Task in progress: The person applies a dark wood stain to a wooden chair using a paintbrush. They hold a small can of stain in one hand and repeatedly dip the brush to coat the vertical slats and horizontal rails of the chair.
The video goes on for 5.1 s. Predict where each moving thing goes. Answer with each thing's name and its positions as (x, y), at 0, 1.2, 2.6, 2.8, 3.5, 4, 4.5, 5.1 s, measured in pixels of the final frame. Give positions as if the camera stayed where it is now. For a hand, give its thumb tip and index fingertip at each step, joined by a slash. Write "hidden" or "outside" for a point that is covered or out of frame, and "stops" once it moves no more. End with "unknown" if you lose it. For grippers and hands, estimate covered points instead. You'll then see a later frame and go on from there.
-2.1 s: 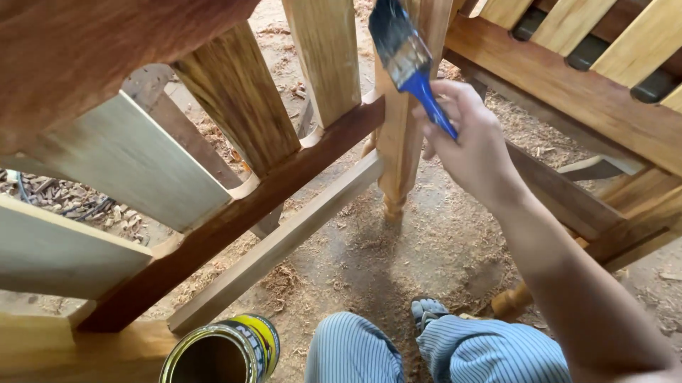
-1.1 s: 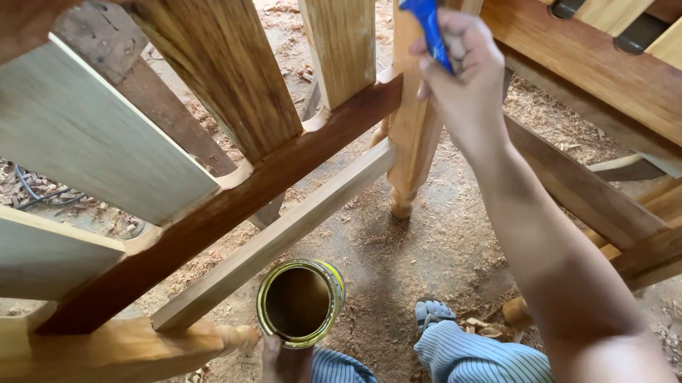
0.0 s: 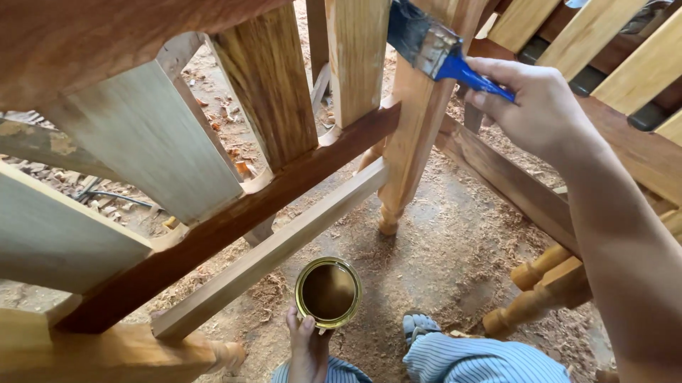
blue-handled paintbrush: (445, 62) (440, 43) (417, 94) (417, 95) (444, 27) (348, 109) (354, 135) (447, 153)
left hand: (313, 316)/(299, 291) (322, 312)/(304, 295) (314, 314)/(297, 298) (312, 316)/(296, 299) (316, 314)/(297, 297) (308, 316)/(294, 298) stops
right hand: (474, 102)/(465, 60) (467, 71)/(459, 35) (460, 106)/(455, 108) (455, 108)/(433, 96) (468, 66)/(471, 26) (358, 159)/(356, 139) (358, 161)/(362, 142) (472, 203)/(456, 194)

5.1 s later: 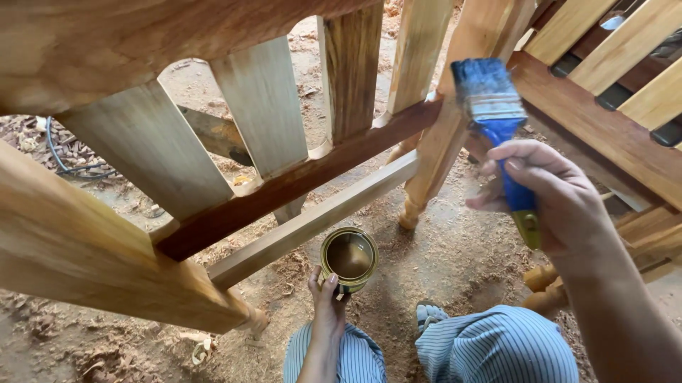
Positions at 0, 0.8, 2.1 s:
blue-handled paintbrush: (499, 126) (461, 96) (417, 115)
right hand: (516, 166)/(502, 160) (460, 112)/(461, 92) (414, 120)/(411, 113)

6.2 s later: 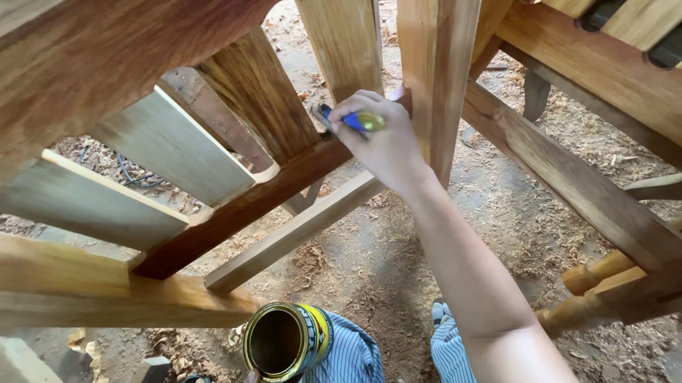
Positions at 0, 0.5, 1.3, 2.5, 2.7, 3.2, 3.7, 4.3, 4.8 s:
blue-handled paintbrush: (346, 120) (342, 119) (268, 289) (246, 326) (253, 297) (234, 182) (190, 204) (216, 180) (250, 183)
yellow can of wood stain: hidden hidden (289, 301) (269, 291) (275, 287) (272, 301) (270, 306) (275, 306) (265, 315)
right hand: (335, 124)/(335, 118) (339, 134)/(333, 131) (272, 288)/(270, 276) (256, 331)/(249, 329) (266, 314)/(254, 311) (242, 190)/(243, 194) (189, 222)/(200, 228) (221, 189)/(228, 203) (260, 206)/(262, 215)

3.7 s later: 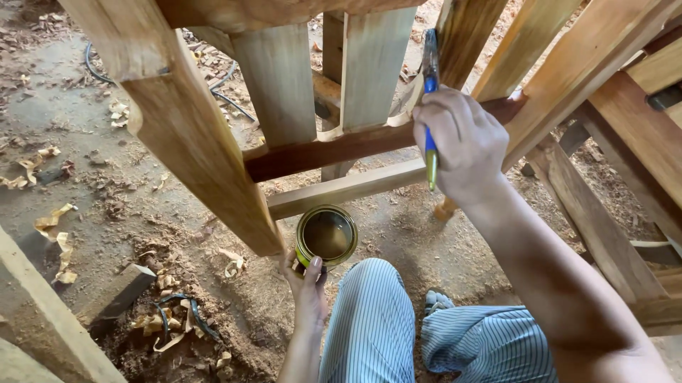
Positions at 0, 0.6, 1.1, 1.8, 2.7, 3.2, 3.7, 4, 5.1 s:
blue-handled paintbrush: (430, 90) (456, 80) (464, 97) (477, 76) (468, 106) (449, 82) (435, 91) (434, 80) (412, 69)
yellow can of wood stain: (325, 237) (327, 240) (319, 244) (313, 248) (304, 250) (288, 257) (282, 264) (280, 267) (281, 270)
left hand: (318, 261)/(292, 253) (319, 265)/(294, 257) (313, 267)/(289, 259) (310, 273)/(286, 258) (297, 267)/(281, 254) (278, 280)/(263, 274) (278, 286)/(263, 270) (271, 290)/(258, 279) (268, 297)/(257, 287)
right hand: (412, 107)/(424, 115) (447, 90)/(457, 103) (455, 121)/(459, 128) (476, 101)/(487, 103) (463, 107)/(477, 100) (441, 85)/(446, 82) (421, 91)/(425, 88) (420, 82)/(424, 80) (399, 75)/(401, 68)

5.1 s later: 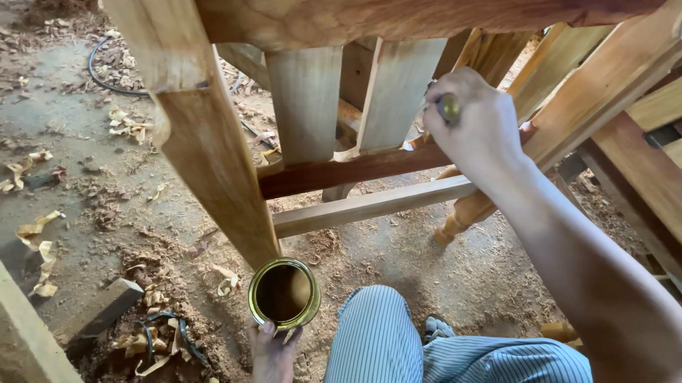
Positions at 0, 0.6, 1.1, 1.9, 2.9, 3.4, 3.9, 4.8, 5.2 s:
blue-handled paintbrush: (443, 104) (452, 105) (459, 83) (437, 167) (495, 106) (453, 180) (490, 127) (433, 127) (420, 134)
yellow can of wood stain: (285, 294) (281, 303) (280, 308) (283, 314) (289, 308) (297, 297) (303, 299) (301, 298) (306, 292)
left hand: (272, 325)/(258, 310) (268, 334)/(255, 316) (270, 339)/(258, 321) (269, 343)/(258, 325) (279, 337)/(262, 319) (290, 327)/(270, 306) (297, 329)/(274, 306) (293, 328)/(274, 305) (294, 324)/(278, 301)
right hand: (430, 109)/(432, 102) (439, 105)/(449, 107) (435, 118)/(449, 129) (429, 179)/(432, 184) (471, 127)/(485, 144) (449, 200)/(473, 203) (477, 154)/(490, 147) (427, 163)/(430, 156) (421, 169)/(418, 163)

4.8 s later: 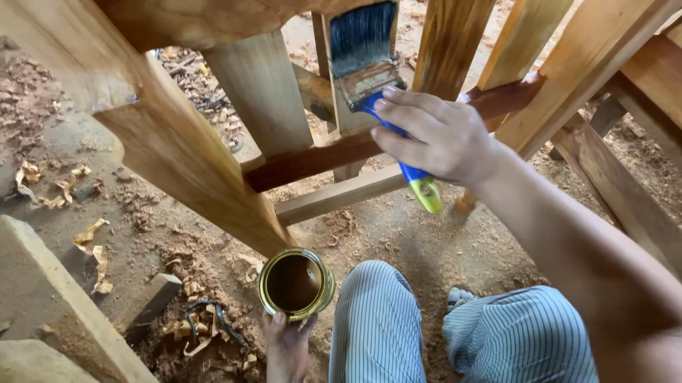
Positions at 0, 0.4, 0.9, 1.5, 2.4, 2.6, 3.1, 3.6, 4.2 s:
blue-handled paintbrush: (378, 99) (370, 108) (378, 142) (374, 139) (370, 164) (400, 58) (409, 104) (401, 98) (421, 80)
yellow can of wood stain: (296, 284) (300, 278) (300, 290) (304, 288) (300, 289) (301, 288) (306, 281) stops
left hand: (285, 315)/(274, 293) (286, 311)/(278, 289) (291, 323)/(277, 301) (294, 322)/(279, 299) (290, 320)/(279, 299) (292, 318)/(278, 300) (295, 310)/(283, 296) stops
right hand: (379, 138)/(380, 131) (378, 145)/(372, 139) (393, 153)/(384, 146) (386, 149)/(375, 146) (374, 171)/(369, 177) (403, 86)/(404, 87) (422, 130)/(423, 123) (416, 135)/(415, 122) (414, 121)/(416, 118)

